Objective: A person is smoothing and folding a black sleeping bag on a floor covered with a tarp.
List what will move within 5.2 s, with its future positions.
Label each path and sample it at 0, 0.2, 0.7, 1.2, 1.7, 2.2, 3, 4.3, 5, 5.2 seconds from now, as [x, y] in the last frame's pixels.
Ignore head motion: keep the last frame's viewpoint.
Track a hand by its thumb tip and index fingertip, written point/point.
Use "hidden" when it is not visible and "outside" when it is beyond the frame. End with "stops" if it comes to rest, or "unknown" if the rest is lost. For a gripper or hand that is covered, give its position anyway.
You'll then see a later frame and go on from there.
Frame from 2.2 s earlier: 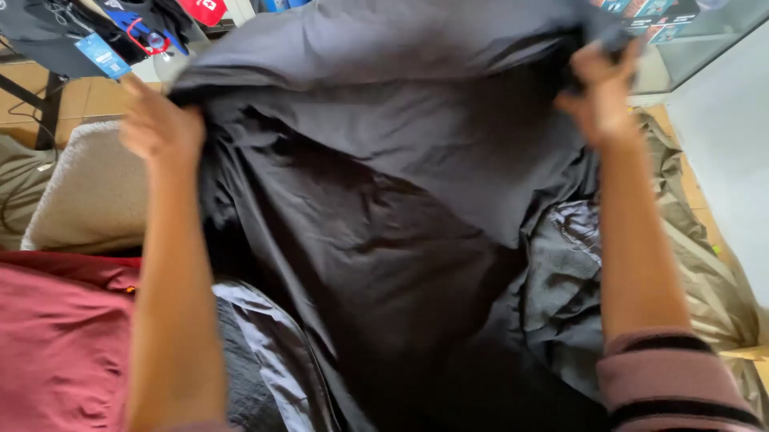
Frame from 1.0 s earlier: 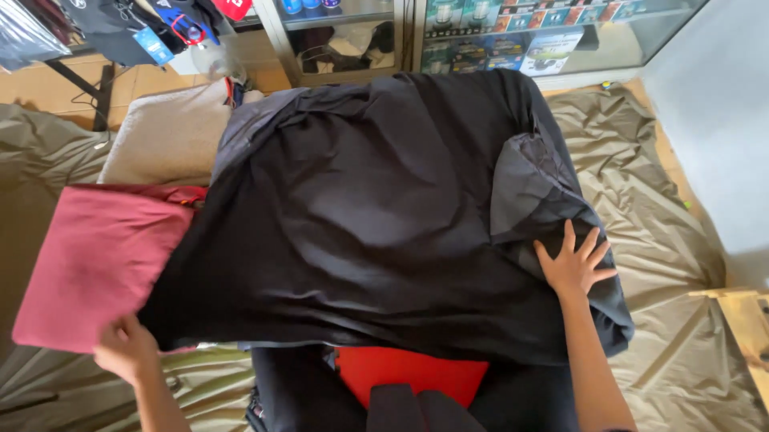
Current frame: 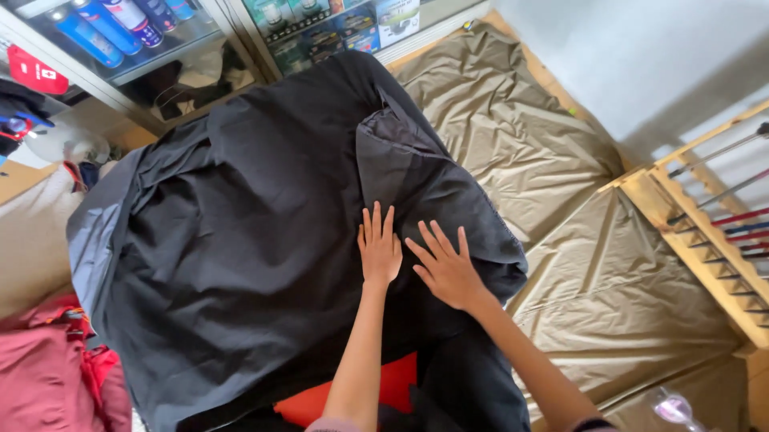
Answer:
black and grey sleeping bag: [288, 240] [283, 234] [289, 220] [287, 229] [300, 244] [284, 235] [292, 249] [302, 299] [324, 284] [317, 287]
left hand: [393, 236]/[391, 208] [391, 236]/[390, 208] [439, 205]/[450, 182] [345, 229]/[346, 206] [273, 309]/[271, 294] [135, 404]/[147, 420] [193, 405]/[204, 414] [298, 363]/[287, 343] [158, 400]/[155, 410] [106, 421]/[104, 425]
right hand: [416, 265]/[405, 239] [482, 200]/[516, 199] [462, 214]/[477, 192] [458, 216]/[481, 195] [537, 154]/[544, 148] [491, 246]/[481, 266] [480, 224]/[493, 223] [324, 394]/[307, 356] [498, 233]/[503, 234] [496, 230]/[496, 232]

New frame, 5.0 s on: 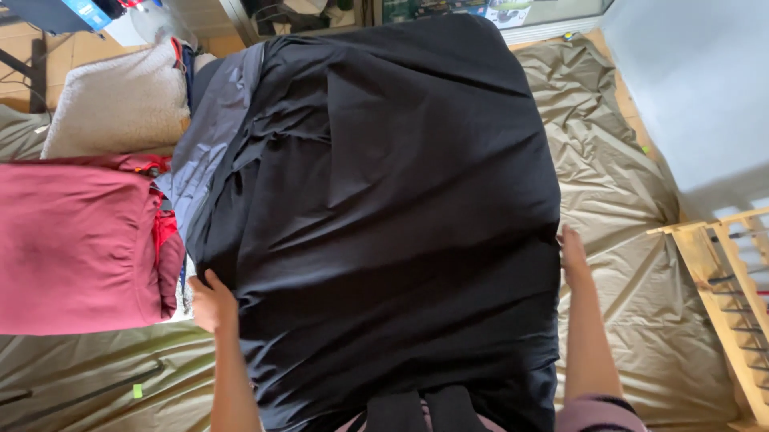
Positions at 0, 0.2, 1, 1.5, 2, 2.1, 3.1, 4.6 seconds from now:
black and grey sleeping bag: [384, 216] [381, 215] [379, 200] [380, 202] [382, 173] [386, 169] [378, 171] [369, 212]
left hand: [206, 270]/[199, 279] [162, 269]/[157, 273] [325, 246]/[318, 224] [256, 246]/[235, 234] [214, 193]/[174, 172] [204, 190]/[181, 180] [214, 198]/[201, 184] [301, 268]/[292, 249]
right hand: [561, 221]/[560, 226] [559, 218]/[557, 221] [359, 239]/[357, 211] [468, 190]/[479, 169] [507, 104]/[518, 92] [501, 96]/[515, 84] [542, 150]/[537, 163] [417, 230]/[421, 212]

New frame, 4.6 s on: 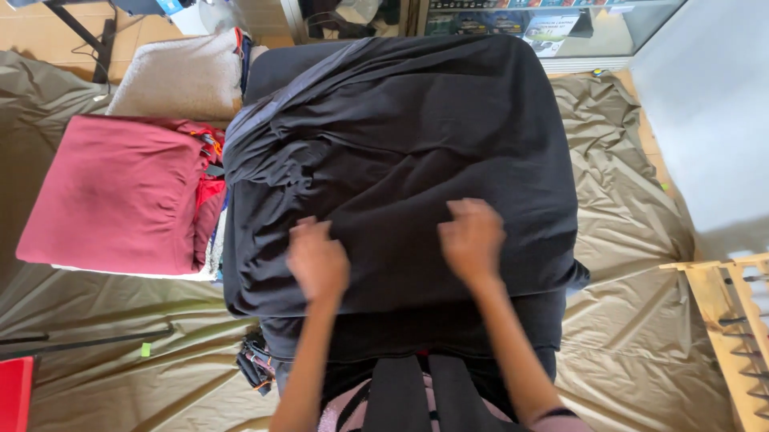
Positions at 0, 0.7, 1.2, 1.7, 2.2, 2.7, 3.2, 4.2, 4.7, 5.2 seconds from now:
left hand: [331, 243]/[326, 223] [275, 238]/[249, 235] [334, 227]/[322, 212] [239, 231]/[233, 239] [206, 241]/[204, 242] [205, 335]/[211, 335] [358, 232]/[358, 212] [372, 224]/[368, 202] [264, 218]/[242, 202] [235, 224]/[242, 238]
right hand: [445, 221]/[451, 204] [541, 220]/[568, 214] [433, 223]/[439, 204] [571, 202]/[574, 213] [595, 206]/[599, 209] [622, 271]/[618, 269] [382, 235]/[379, 209] [403, 209]/[406, 181] [523, 183]/[541, 167] [577, 194]/[576, 215]

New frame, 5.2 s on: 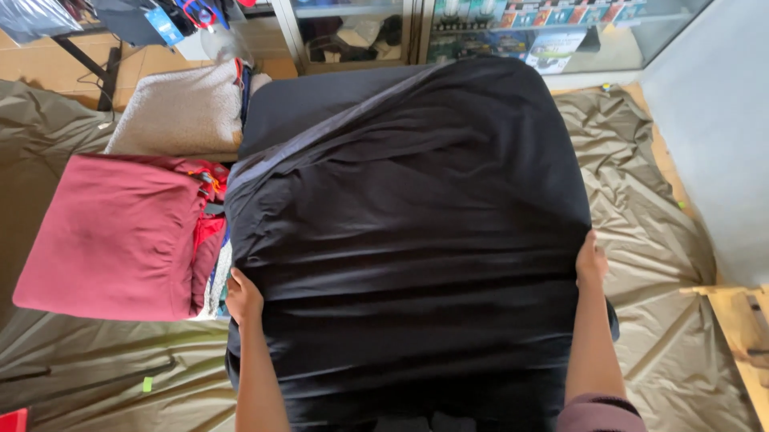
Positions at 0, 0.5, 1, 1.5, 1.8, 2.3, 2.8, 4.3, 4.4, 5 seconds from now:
black and grey sleeping bag: [415, 246] [414, 249] [419, 277] [425, 280] [422, 274] [424, 273] [420, 270] [424, 277] [424, 277] [427, 293]
left hand: [232, 267]/[240, 279] [202, 257]/[203, 258] [165, 339]/[173, 337] [371, 285]/[365, 264] [350, 292]/[329, 268] [390, 352]/[388, 332] [373, 301]/[374, 314] [239, 273]/[240, 286] [237, 274]/[242, 290] [192, 298]/[196, 308]
right hand: [592, 229]/[591, 248] [623, 225]/[622, 220] [664, 324]/[670, 321] [398, 310]/[395, 284] [495, 284]/[519, 251] [501, 329]/[491, 314] [508, 305]/[502, 314] [607, 244]/[597, 259] [606, 246]/[597, 261] [692, 269]/[676, 265]

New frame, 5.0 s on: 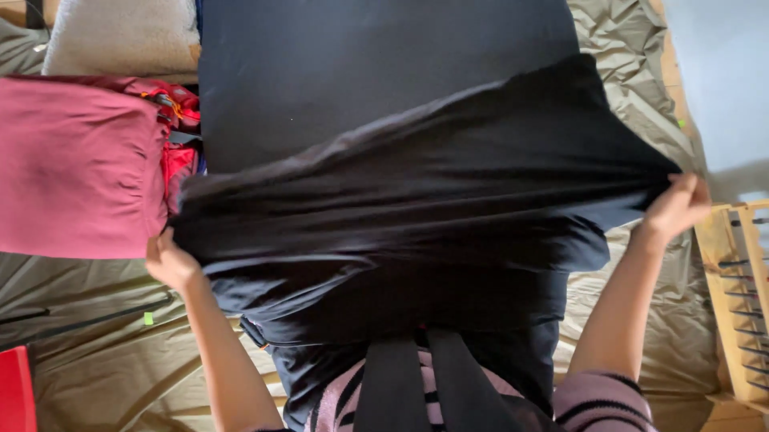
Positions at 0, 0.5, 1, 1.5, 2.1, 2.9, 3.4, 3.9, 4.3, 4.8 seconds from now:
black and grey sleeping bag: [415, 216] [413, 229] [411, 228] [409, 225] [413, 230] [411, 229] [415, 233] [411, 253] [418, 265] [416, 262]
left hand: [167, 231]/[173, 241] [264, 219]/[266, 210] [293, 231]/[285, 206] [334, 205]/[340, 197] [221, 218]/[214, 213] [184, 154]/[172, 147] [209, 213]/[218, 224] [155, 269]/[168, 282] [226, 262]/[212, 247] [310, 254]/[299, 239]
right hand: [690, 180]/[673, 176] [521, 176]/[520, 166] [470, 208]/[477, 178] [447, 178]/[448, 156] [554, 146]/[559, 148] [599, 146]/[591, 163] [597, 164]/[595, 183] [659, 176]/[653, 190] [561, 207]/[599, 205] [490, 227]/[503, 212]

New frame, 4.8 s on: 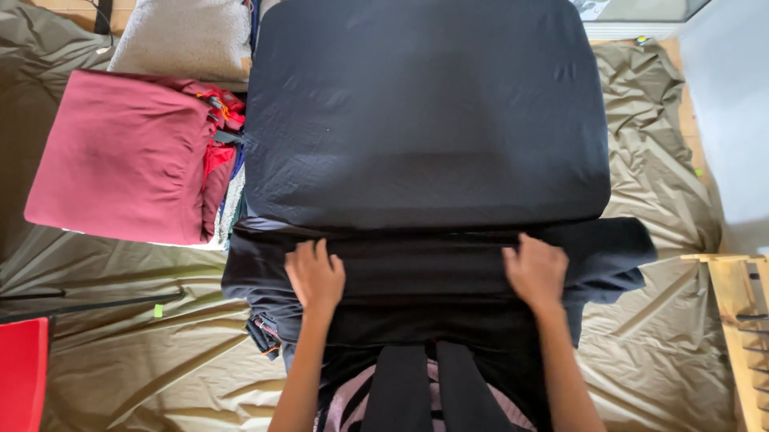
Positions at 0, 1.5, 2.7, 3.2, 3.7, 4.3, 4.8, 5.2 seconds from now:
black and grey sleeping bag: [433, 276] [428, 274] [427, 298] [426, 299] [452, 95] [427, 14] [420, 43] outside
left hand: [332, 256]/[324, 241] [275, 165]/[262, 144] [261, 320]/[268, 295] [266, 308]/[260, 309] [199, 82]/[184, 46] [255, 5]/[264, 6] [287, 93]/[276, 83] outside
right hand: [508, 250]/[522, 236] [489, 192]/[500, 176] [587, 295]/[578, 275] [585, 309]/[585, 289] [724, 140]/[744, 128] [577, 37]/[578, 30] [551, 99]/[554, 87] outside

